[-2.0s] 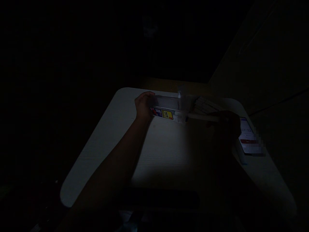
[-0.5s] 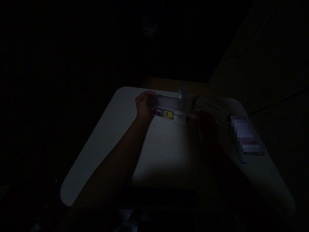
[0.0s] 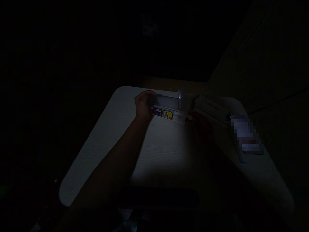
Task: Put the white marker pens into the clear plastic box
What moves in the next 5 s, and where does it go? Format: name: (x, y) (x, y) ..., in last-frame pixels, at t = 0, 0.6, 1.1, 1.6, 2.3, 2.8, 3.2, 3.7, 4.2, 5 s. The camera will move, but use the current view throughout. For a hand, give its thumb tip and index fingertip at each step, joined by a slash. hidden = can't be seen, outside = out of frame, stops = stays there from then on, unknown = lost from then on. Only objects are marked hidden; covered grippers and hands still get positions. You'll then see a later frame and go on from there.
white marker pen: hidden hidden hidden hidden (205, 119) (204, 122) (204, 122) (205, 121) (206, 117) (213, 112)
right hand: (193, 118)/(188, 114) (193, 119)/(189, 113) (190, 122)/(187, 112) (196, 117)/(199, 108) unknown

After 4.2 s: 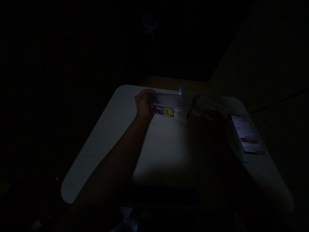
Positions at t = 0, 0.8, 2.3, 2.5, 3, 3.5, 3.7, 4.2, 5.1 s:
white marker pen: (207, 117) (214, 111) (196, 111) (190, 111) (182, 110) (182, 110) (182, 109) (174, 107) (167, 105)
right hand: (203, 117)/(203, 112) (222, 109)/(233, 103) (214, 114)/(213, 109) (208, 114)/(204, 112) (201, 114)/(196, 113) (201, 116)/(198, 112) (200, 116)/(199, 113) (190, 121)/(191, 108) (196, 118)/(202, 109)

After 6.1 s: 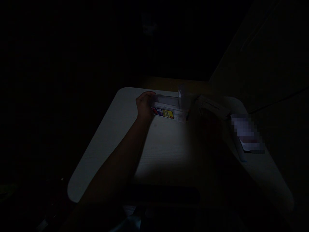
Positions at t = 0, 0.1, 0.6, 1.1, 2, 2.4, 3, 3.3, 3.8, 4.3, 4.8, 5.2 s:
white marker pen: hidden hidden (200, 115) (201, 110) (202, 114) (202, 114) (207, 115) (218, 109) (219, 112) (193, 116) (184, 115) (178, 115)
right hand: (197, 115)/(199, 109) (198, 114)/(199, 109) (198, 117)/(200, 109) (201, 116)/(202, 109) (200, 117)/(200, 112) (200, 117)/(200, 110) (204, 115)/(205, 110) (217, 112)/(230, 105) (232, 114)/(250, 108) (208, 118)/(205, 110) (200, 119)/(195, 111) (194, 119)/(192, 114)

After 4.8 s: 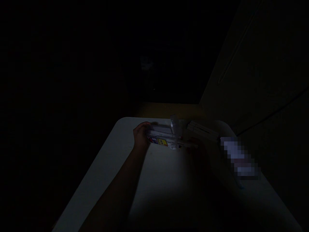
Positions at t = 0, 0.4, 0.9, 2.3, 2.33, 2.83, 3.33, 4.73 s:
white marker pen: (178, 142) (173, 142) (168, 140) hidden hidden hidden hidden hidden
white marker pen: hidden hidden hidden hidden hidden (203, 135) (206, 137) (177, 138)
right hand: (192, 146)/(188, 138) (187, 146)/(185, 140) (186, 145)/(182, 139) (201, 138)/(204, 132) (201, 138)/(204, 132) (200, 139)/(202, 133) (215, 135)/(222, 127) (194, 145)/(191, 137)

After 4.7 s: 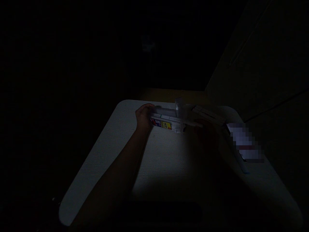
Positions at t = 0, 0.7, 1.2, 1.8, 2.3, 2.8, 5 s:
white marker pen: (181, 121) (174, 120) (167, 119) hidden hidden hidden hidden
white marker pen: hidden hidden hidden (207, 114) (202, 118) (200, 119) (190, 120)
right hand: (199, 128)/(196, 121) (197, 128)/(192, 122) (192, 132)/(186, 124) (203, 124)/(206, 117) (203, 125)/(204, 119) (209, 122)/(209, 117) (205, 125)/(206, 114)

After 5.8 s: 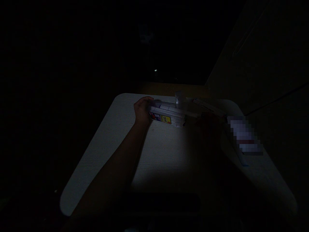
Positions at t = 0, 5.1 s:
right hand: (198, 115)/(199, 110) (225, 112)/(221, 110)

